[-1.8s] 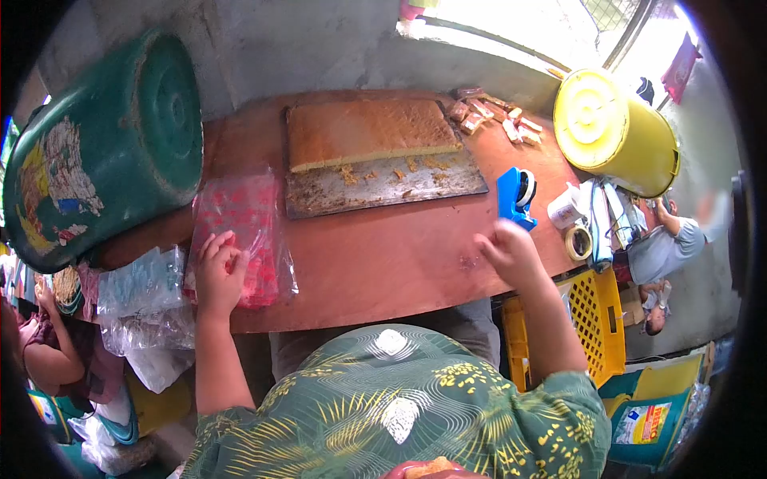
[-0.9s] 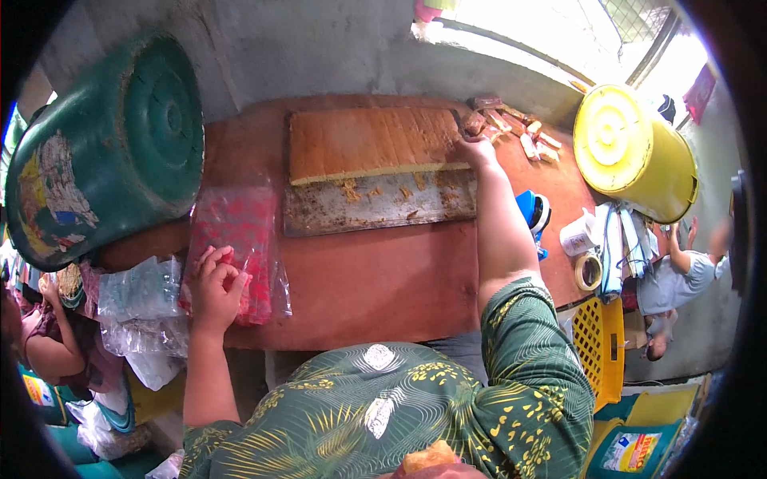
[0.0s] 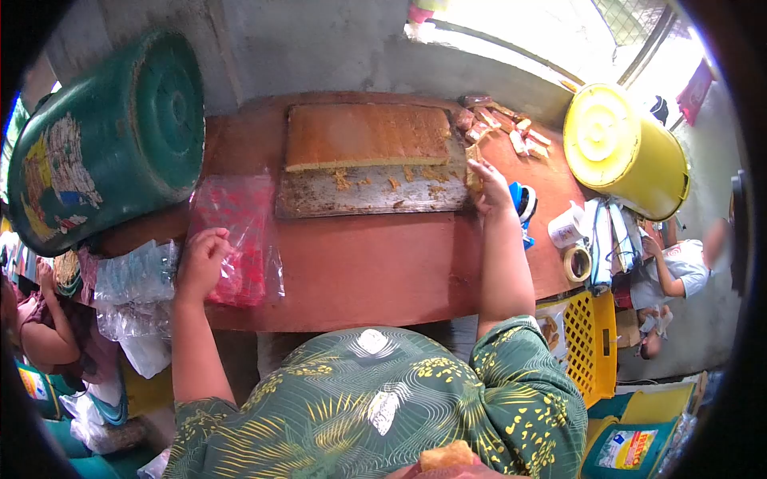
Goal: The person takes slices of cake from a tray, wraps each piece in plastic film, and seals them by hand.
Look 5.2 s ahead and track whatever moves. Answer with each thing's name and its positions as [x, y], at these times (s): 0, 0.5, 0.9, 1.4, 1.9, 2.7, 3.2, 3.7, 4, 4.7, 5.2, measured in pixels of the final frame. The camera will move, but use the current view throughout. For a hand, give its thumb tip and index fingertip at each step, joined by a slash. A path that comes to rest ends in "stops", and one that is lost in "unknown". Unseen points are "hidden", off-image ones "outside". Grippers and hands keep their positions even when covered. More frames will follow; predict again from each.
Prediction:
golden cake slice: [473, 169] [471, 191] [372, 266] [374, 276] [374, 276] [372, 275] [385, 277] stops
clear plastic film with red print: [234, 239] [384, 270] [368, 272] [377, 272] stops
small cake scrap: hidden hidden hidden [406, 258] [408, 259] [439, 193] stops
left hand: [226, 247]/[223, 245] [405, 306]/[403, 266] [359, 300]/[345, 251] [367, 294]/[360, 249] [364, 293]/[362, 259] [354, 302]/[341, 251] stops
right hand: [472, 160]/[470, 155] [476, 185]/[468, 175] [383, 273]/[367, 240] [419, 275]/[414, 250] [410, 264]/[408, 253] [383, 286]/[377, 256] [389, 287]/[382, 259] stops

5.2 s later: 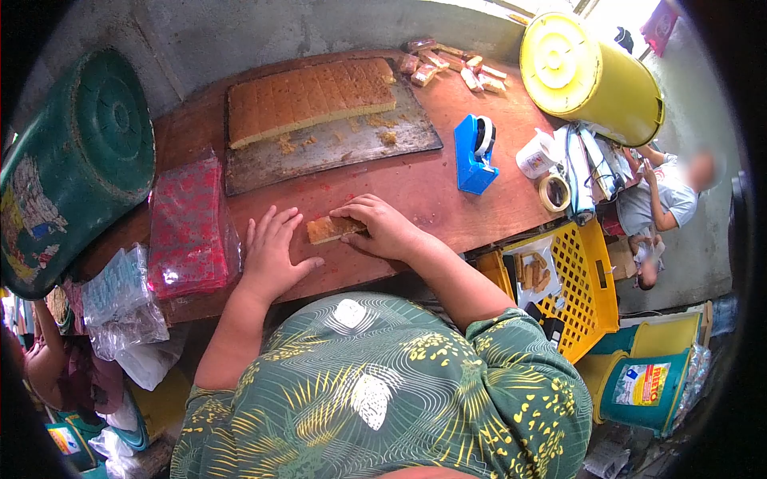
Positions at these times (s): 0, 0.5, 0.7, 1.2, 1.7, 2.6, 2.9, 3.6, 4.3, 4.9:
clear plastic film with red print: [334, 229] [334, 229] [334, 229] [334, 229] [351, 226] [361, 230] [353, 235] [347, 234] [342, 239] [346, 232]
right hand: [349, 241]/[336, 214] [347, 240]/[335, 213] [354, 246]/[345, 218] [371, 287]/[363, 280] [380, 274]/[380, 268] [384, 194]/[379, 166] [365, 240]/[365, 229] [370, 231]/[368, 230] [378, 240]/[379, 226] [368, 271]/[372, 231]

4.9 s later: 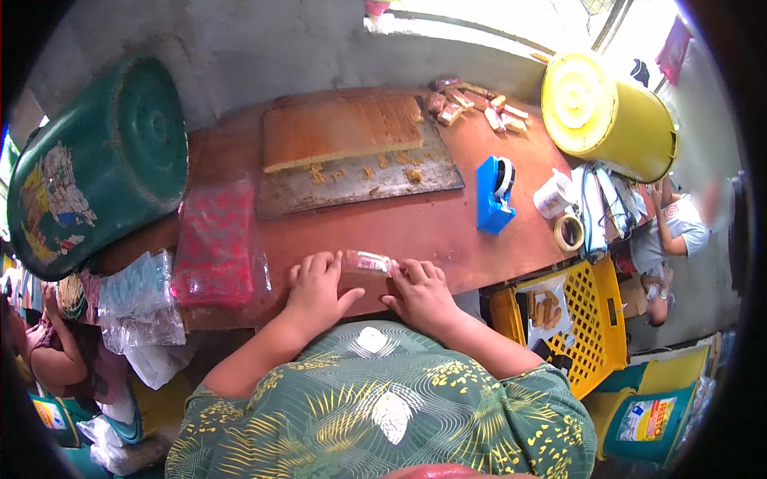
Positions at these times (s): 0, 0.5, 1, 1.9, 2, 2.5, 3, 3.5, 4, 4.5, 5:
golden cake slice: [368, 263] [380, 261] [382, 269] [377, 268] [379, 270] [388, 276] [366, 277] [372, 255] [365, 275] [365, 263] [365, 262]
clear plastic film with red print: [369, 262] [378, 262] [382, 273] [379, 273] [380, 274] [392, 278] [368, 277] [383, 253] [379, 275] [369, 262] [369, 262]
left hand: [353, 284]/[340, 259] [371, 277]/[375, 243] [384, 291]/[380, 246] [370, 285]/[378, 247] [364, 285]/[379, 249] [373, 279]/[373, 257] [375, 286]/[370, 267] [363, 253]/[346, 252] [371, 269]/[363, 257] [365, 269]/[361, 258] [361, 264]/[359, 258]
right hand: [387, 301]/[394, 264] [391, 295]/[380, 278] [509, 200]/[504, 206] [382, 289]/[388, 269] [381, 275]/[389, 249] [396, 254]/[396, 255] [370, 275]/[387, 270] [381, 309]/[388, 308] [438, 260]/[439, 261] [382, 269]/[383, 259] [387, 260]/[394, 251]

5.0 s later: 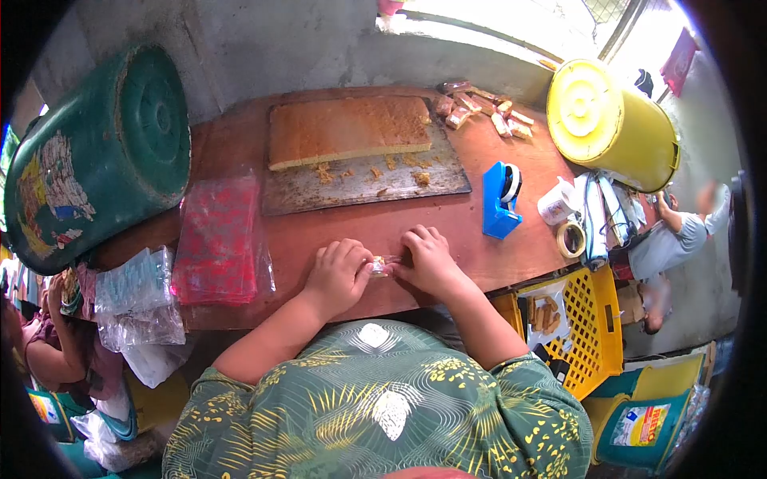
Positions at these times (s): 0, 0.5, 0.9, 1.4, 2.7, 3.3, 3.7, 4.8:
golden cake slice: [374, 265] [373, 266] [366, 254] [382, 263] [372, 259] [509, 99] [499, 102] [499, 102]
golden cake slice: hidden hidden hidden [423, 136] [423, 136] [423, 136] [428, 131] [446, 160]
clear plastic film with red print: [378, 265] [376, 266] [368, 253] [382, 263] [372, 259] [509, 99] [499, 102] [499, 102]
left hand: [369, 267]/[367, 261] [371, 271]/[370, 262] [380, 262]/[373, 238] [379, 241]/[390, 237] [381, 263]/[385, 244] [409, 233]/[406, 205] [404, 240]/[395, 204] [391, 229]/[391, 207]
right hand: [394, 263]/[402, 254] [395, 281]/[395, 274] [388, 283]/[389, 248] [523, 216]/[530, 207] [386, 289]/[398, 271] [466, 145]/[486, 113] [425, 146]/[434, 119] [452, 165]/[461, 160]

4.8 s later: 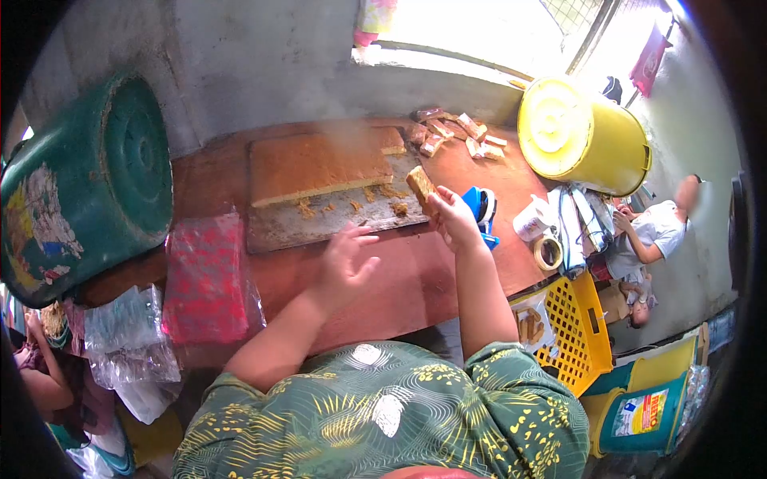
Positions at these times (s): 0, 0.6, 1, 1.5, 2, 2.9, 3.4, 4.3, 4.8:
golden cake slice: [423, 192] [438, 245] [425, 257] [364, 299] [379, 312] [379, 312] [379, 312] [387, 311] [377, 311]
clear plastic film with red print: [206, 281] [213, 285] [338, 287] [354, 295] [365, 293] [365, 293] [372, 292] [380, 300] [373, 300]
left hand: [375, 261]/[374, 240] [216, 290]/[207, 292] [356, 300]/[354, 281] [342, 324]/[323, 278] [339, 313]/[323, 273] [360, 257]/[356, 253] [345, 257]/[341, 250] [372, 305]/[381, 271] [341, 304]/[348, 295]
right hand: [429, 195]/[436, 189] [438, 251]/[444, 232] [429, 263]/[433, 240] [372, 301]/[367, 271] [391, 317]/[388, 291] [390, 342]/[384, 331] [404, 347]/[402, 343] [391, 308]/[391, 297] [401, 294]/[400, 292]

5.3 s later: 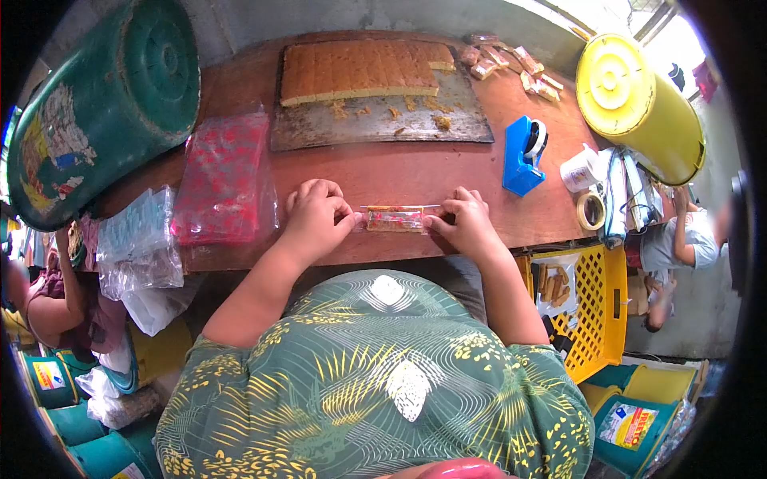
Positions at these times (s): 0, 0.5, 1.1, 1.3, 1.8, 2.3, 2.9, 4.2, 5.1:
golden cake slice: [394, 219] [395, 224] [415, 196] [399, 218] [400, 219] [397, 219] [399, 224] [405, 227] [528, 58]
clear plastic film with red print: [394, 218] [394, 223] [414, 196] [396, 219] [398, 222] [397, 223] [399, 230] [402, 227] [528, 58]
left hand: [352, 219]/[346, 215] [353, 232]/[356, 229] [393, 204]/[397, 185] [385, 217]/[399, 189] [403, 242]/[400, 191] [398, 236]/[395, 194] [383, 230]/[394, 201] [400, 243]/[391, 218] [396, 190]/[384, 142]
right hand: [434, 222]/[442, 214] [434, 239]/[427, 229] [419, 224]/[437, 181] [409, 244]/[403, 225] [542, 161]/[537, 165] [519, 187]/[522, 201] [428, 191]/[447, 165] [414, 244]/[429, 218] [436, 88]/[447, 59]

